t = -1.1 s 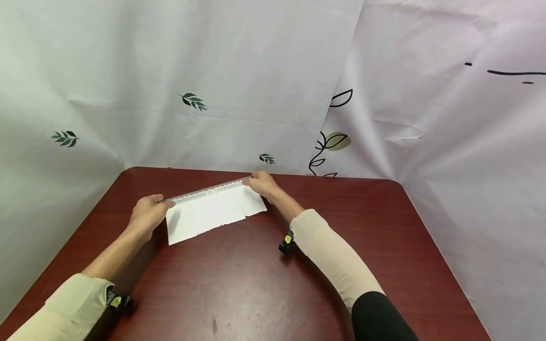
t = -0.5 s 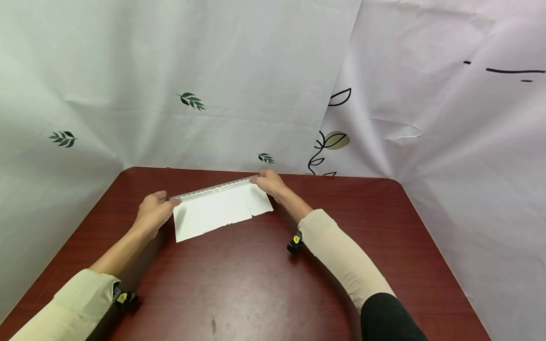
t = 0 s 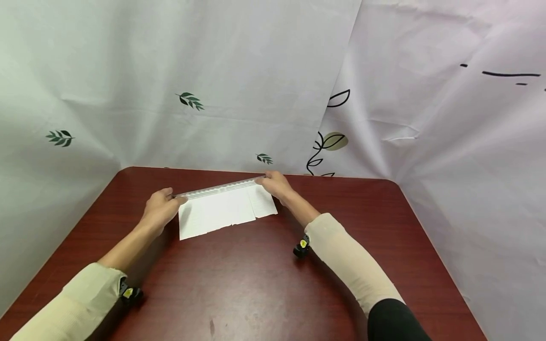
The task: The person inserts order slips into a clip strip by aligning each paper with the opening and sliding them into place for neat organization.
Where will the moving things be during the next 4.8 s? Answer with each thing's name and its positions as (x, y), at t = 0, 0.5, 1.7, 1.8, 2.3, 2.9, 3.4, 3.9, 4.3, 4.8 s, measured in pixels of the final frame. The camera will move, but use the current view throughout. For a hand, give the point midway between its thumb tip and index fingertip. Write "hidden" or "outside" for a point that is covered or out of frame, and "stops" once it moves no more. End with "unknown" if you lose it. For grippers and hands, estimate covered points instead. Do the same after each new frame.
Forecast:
clip strip with white order slips: (225, 205) (230, 204) (241, 205) (241, 205) (246, 205) (252, 204) (255, 206) (261, 207) stops
left hand: (169, 192) (178, 189) (190, 186) (190, 186) (197, 185) (202, 186) (208, 185) (214, 183) stops
right hand: (257, 176) (264, 177) (276, 182) (277, 182) (282, 183) (288, 183) (293, 184) (298, 185) stops

